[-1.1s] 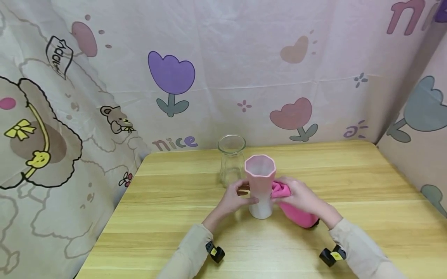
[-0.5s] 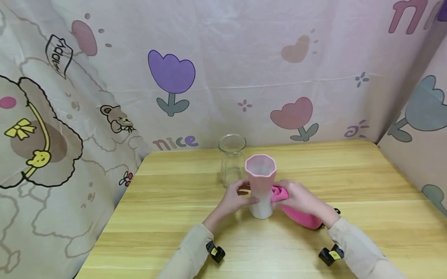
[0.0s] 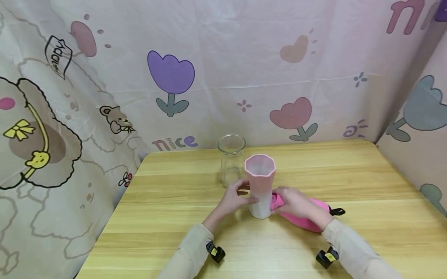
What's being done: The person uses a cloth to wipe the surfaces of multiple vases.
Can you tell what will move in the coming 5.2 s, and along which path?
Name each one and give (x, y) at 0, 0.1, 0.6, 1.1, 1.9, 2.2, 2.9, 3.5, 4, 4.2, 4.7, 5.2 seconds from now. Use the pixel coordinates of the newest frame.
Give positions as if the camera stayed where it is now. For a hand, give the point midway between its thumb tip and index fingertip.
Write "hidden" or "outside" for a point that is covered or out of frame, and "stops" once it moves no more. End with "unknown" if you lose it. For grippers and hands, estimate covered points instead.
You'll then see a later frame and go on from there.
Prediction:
pink cloth: (300, 215) (296, 211) (290, 184) (290, 201) (293, 206) (293, 207) (295, 212) (300, 205) (299, 194) stops
left hand: (253, 192) (253, 192) (253, 192) (253, 192) (253, 192) (253, 192) (253, 192) (253, 192) (257, 185) (258, 185) (257, 185) (250, 182)
right hand: (267, 204) (268, 199) (275, 168) (267, 184) (267, 190) (266, 192) (266, 203) (273, 191) (278, 178) stops

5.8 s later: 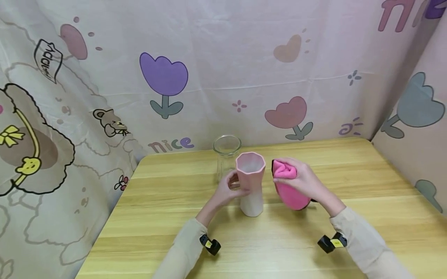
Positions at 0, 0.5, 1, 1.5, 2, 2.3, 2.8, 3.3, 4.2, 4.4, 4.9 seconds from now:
pink cloth: (289, 187) (279, 188) (282, 191) (281, 199) (284, 207) (286, 207) (282, 180) (282, 203) (282, 197) (281, 201) (286, 208)
right hand: (272, 171) (258, 174) (259, 177) (256, 186) (255, 197) (257, 195) (262, 164) (256, 188) (258, 184) (256, 188) (257, 198)

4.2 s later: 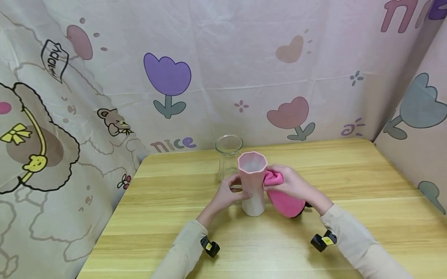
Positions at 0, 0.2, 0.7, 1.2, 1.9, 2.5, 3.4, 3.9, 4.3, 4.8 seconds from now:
pink and white vase: (253, 184) (253, 184) (253, 184) (252, 185) (258, 180) (270, 170) (282, 157) stops
pink cloth: (284, 196) (283, 200) (288, 208) (295, 194) (301, 196) (299, 197) (298, 199) stops
left hand: (246, 187) (246, 187) (246, 187) (246, 187) (252, 182) (265, 171) (278, 160) (269, 163) (256, 178) (224, 171)
right hand: (259, 183) (258, 187) (259, 198) (276, 176) (284, 176) (284, 177) (282, 181) stops

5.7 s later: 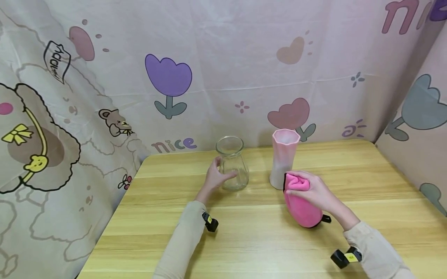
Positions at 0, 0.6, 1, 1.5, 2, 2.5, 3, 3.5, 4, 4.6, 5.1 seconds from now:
clear glass vase: (232, 164) (238, 173) (249, 185) (254, 192) stops
pink cloth: (302, 202) (301, 201) (299, 200) (293, 201) (283, 190) (290, 208) (291, 210) (293, 212) (287, 191) (280, 188) (287, 201)
left hand: (225, 165) (231, 176) (241, 187) (245, 191) (241, 193) stops
right hand: (284, 183) (282, 182) (281, 182) (275, 183) (267, 175) (264, 194) (265, 198) (266, 202) (270, 175) (269, 171) (264, 188)

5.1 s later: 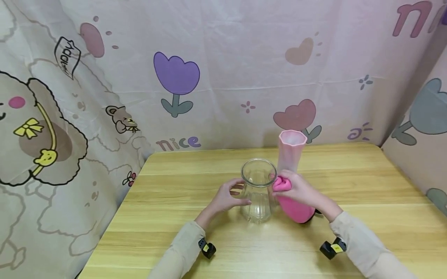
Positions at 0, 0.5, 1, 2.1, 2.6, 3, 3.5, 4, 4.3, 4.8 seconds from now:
pink cloth: (293, 202) (297, 210) (299, 214) (303, 206) (303, 207) (304, 209) (303, 210) (296, 199) (286, 187) (291, 209)
left hand: (245, 192) (245, 192) (247, 192) (256, 186) (253, 185) (248, 182) (249, 181) (244, 190) stops
right hand: (270, 189) (270, 197) (273, 203) (279, 187) (280, 187) (280, 189) (277, 191) (278, 179) (271, 170) (267, 192)

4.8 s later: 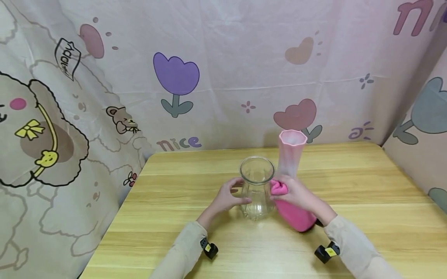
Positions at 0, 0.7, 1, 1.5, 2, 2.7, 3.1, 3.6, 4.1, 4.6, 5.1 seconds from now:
pink cloth: (291, 208) (295, 209) (293, 208) (300, 210) (286, 185) (289, 204) (288, 201) (295, 208) (301, 217) (295, 201) (295, 201)
right hand: (267, 192) (267, 192) (267, 194) (273, 198) (273, 167) (267, 189) (267, 189) (268, 193) (272, 204) (276, 182) (277, 182)

